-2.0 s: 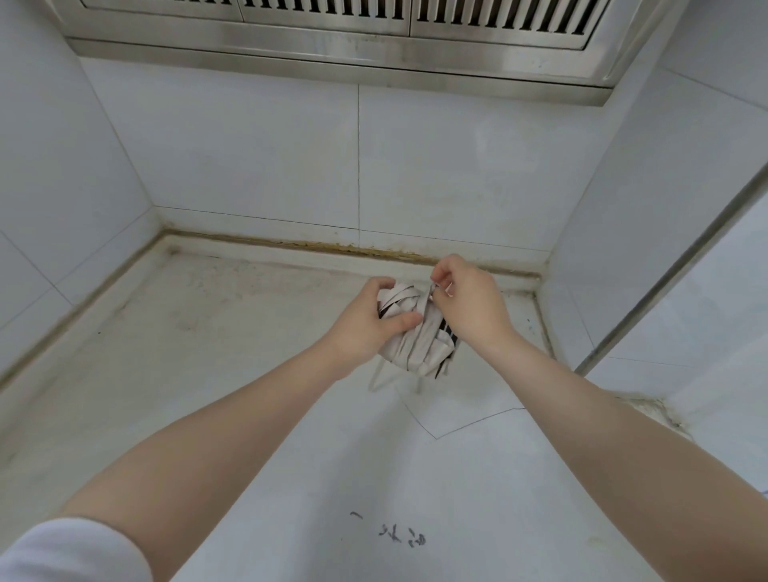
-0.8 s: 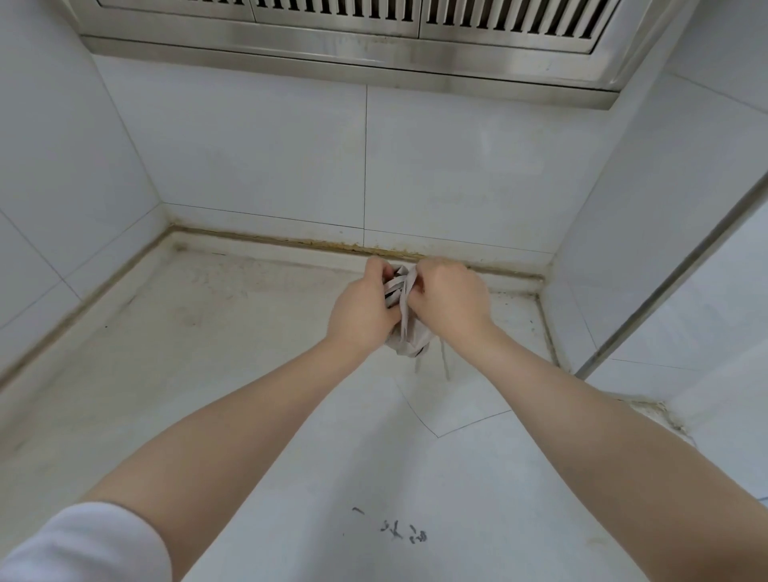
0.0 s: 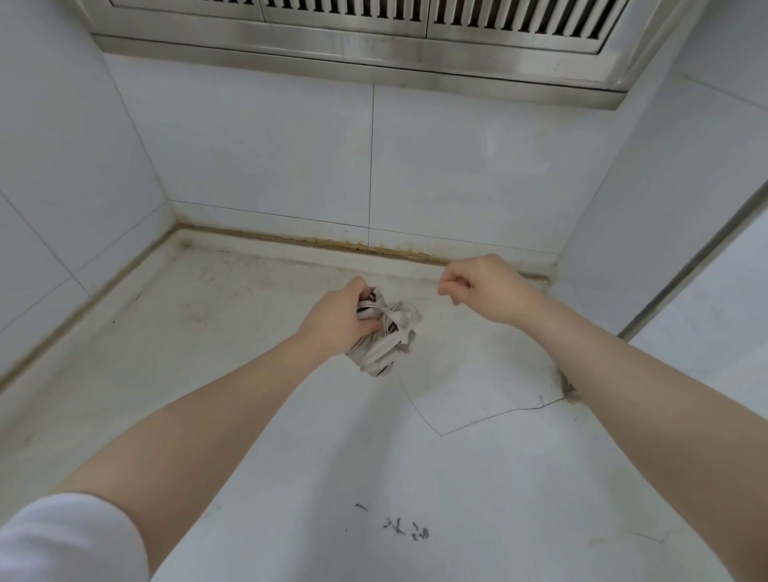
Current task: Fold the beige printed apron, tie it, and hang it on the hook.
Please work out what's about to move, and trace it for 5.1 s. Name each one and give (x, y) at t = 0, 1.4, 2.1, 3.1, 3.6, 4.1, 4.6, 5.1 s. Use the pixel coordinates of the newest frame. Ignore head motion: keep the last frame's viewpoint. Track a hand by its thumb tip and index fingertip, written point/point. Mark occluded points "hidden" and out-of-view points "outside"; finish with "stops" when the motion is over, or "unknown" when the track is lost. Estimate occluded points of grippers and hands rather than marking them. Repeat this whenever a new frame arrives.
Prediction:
beige printed apron: (384, 332) (389, 336) (388, 336) (391, 323) (390, 312) (405, 334) (387, 349) (392, 363)
left hand: (382, 322)/(368, 302) (395, 313)/(378, 292) (392, 322)/(380, 297) (389, 310)/(376, 265) (393, 294)/(382, 270) (399, 327)/(409, 302) (388, 337)/(394, 323) (393, 348)/(401, 336)
right hand: (440, 282)/(441, 288) (393, 311)/(404, 311) (394, 329)/(397, 329) (416, 282)/(413, 299) (406, 286)/(423, 302) (433, 274)/(437, 300) (424, 303)/(435, 308) (444, 316)/(451, 322)

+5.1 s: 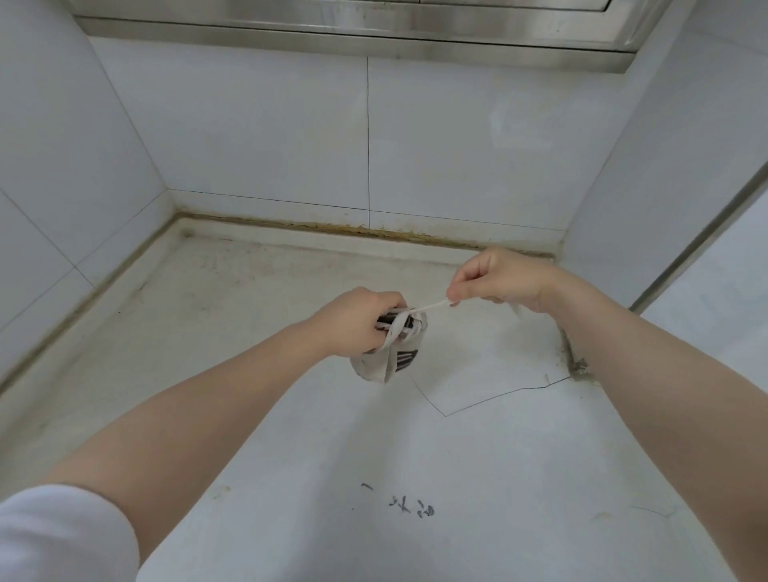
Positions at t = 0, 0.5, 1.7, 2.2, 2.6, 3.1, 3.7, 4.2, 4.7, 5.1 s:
beige printed apron: (392, 346) (392, 291) (393, 383) (403, 378) (402, 379) (397, 367) (397, 371) (408, 367) (404, 370) (412, 370)
left hand: (393, 330)/(402, 318) (381, 283)/(388, 272) (375, 348)/(390, 337) (413, 344)/(424, 360) (404, 343)/(407, 351) (409, 335)/(393, 352) (392, 346)/(392, 342) (398, 336)/(407, 329) (385, 328)/(387, 327) (420, 335)/(412, 329)
right hand: (445, 297)/(451, 303) (419, 282)/(437, 303) (408, 379)/(422, 386) (372, 324)/(368, 327) (407, 349)/(396, 340) (409, 353)/(410, 342) (402, 344)/(407, 352) (414, 305)/(405, 311) (395, 350)/(415, 353) (416, 325)/(423, 344)

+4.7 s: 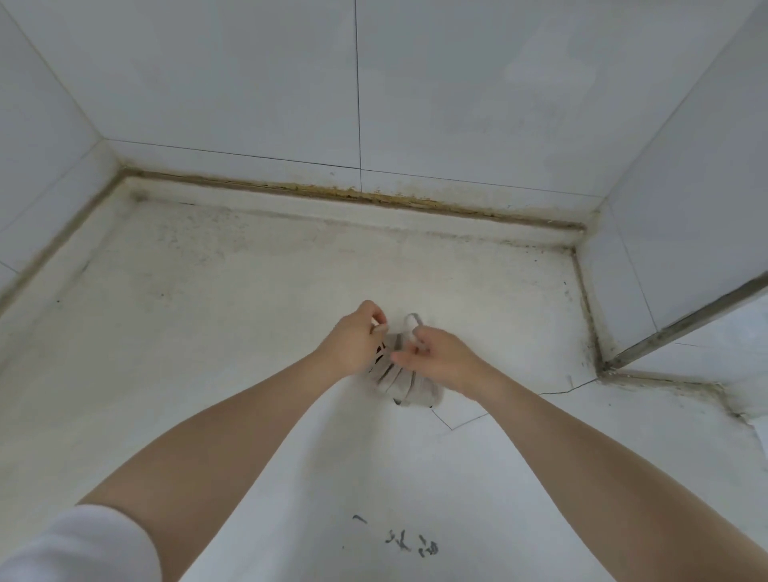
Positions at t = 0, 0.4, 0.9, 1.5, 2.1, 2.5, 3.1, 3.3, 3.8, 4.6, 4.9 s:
beige printed apron: (403, 378) (413, 380) (412, 377) (409, 389) (403, 390) (408, 389) (421, 386) (410, 370) (424, 347) (457, 307) (487, 300)
left hand: (380, 325)/(383, 323) (423, 338)/(413, 328) (401, 335)/(399, 362) (410, 352)/(397, 352) (404, 351)/(400, 372) (403, 360)/(396, 370) (420, 353)/(406, 358) (376, 353)/(370, 356) (403, 306)/(392, 317) (430, 214)/(446, 230) (494, 303)/(497, 283)
right hand: (393, 354)/(417, 360) (418, 323)/(428, 350) (465, 323)/(461, 327) (374, 296)/(370, 312) (409, 355)/(387, 343) (414, 352)/(409, 363) (422, 353)/(421, 353) (430, 358)/(436, 365) (445, 318)/(461, 323) (460, 310)/(464, 263) (501, 275)/(517, 238)

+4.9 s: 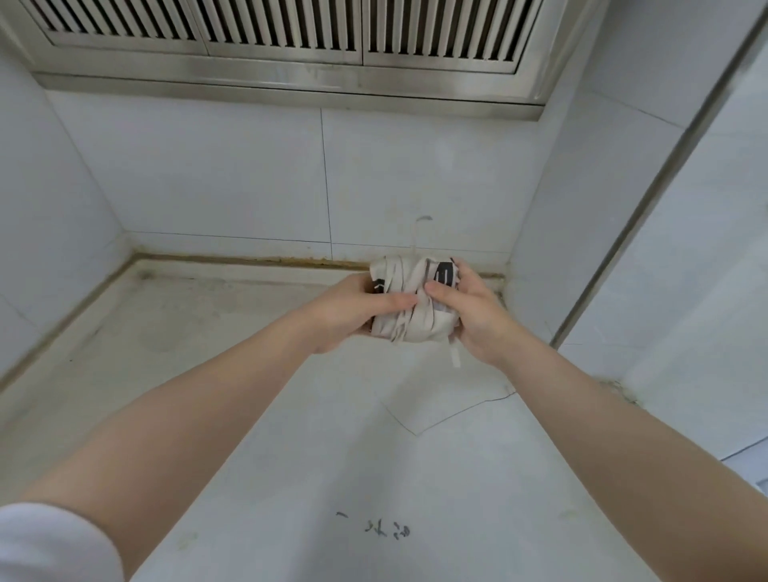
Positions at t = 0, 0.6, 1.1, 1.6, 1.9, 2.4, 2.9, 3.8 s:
beige printed apron: (413, 300) (443, 322) (502, 295) outside outside outside hidden outside
left hand: (415, 298)/(416, 288) (443, 273)/(455, 302) (470, 285)/(496, 296) (738, 326)/outside outside unknown
right hand: (420, 285)/(427, 263) (450, 277)/(450, 272) (604, 275)/(627, 286) outside outside unknown

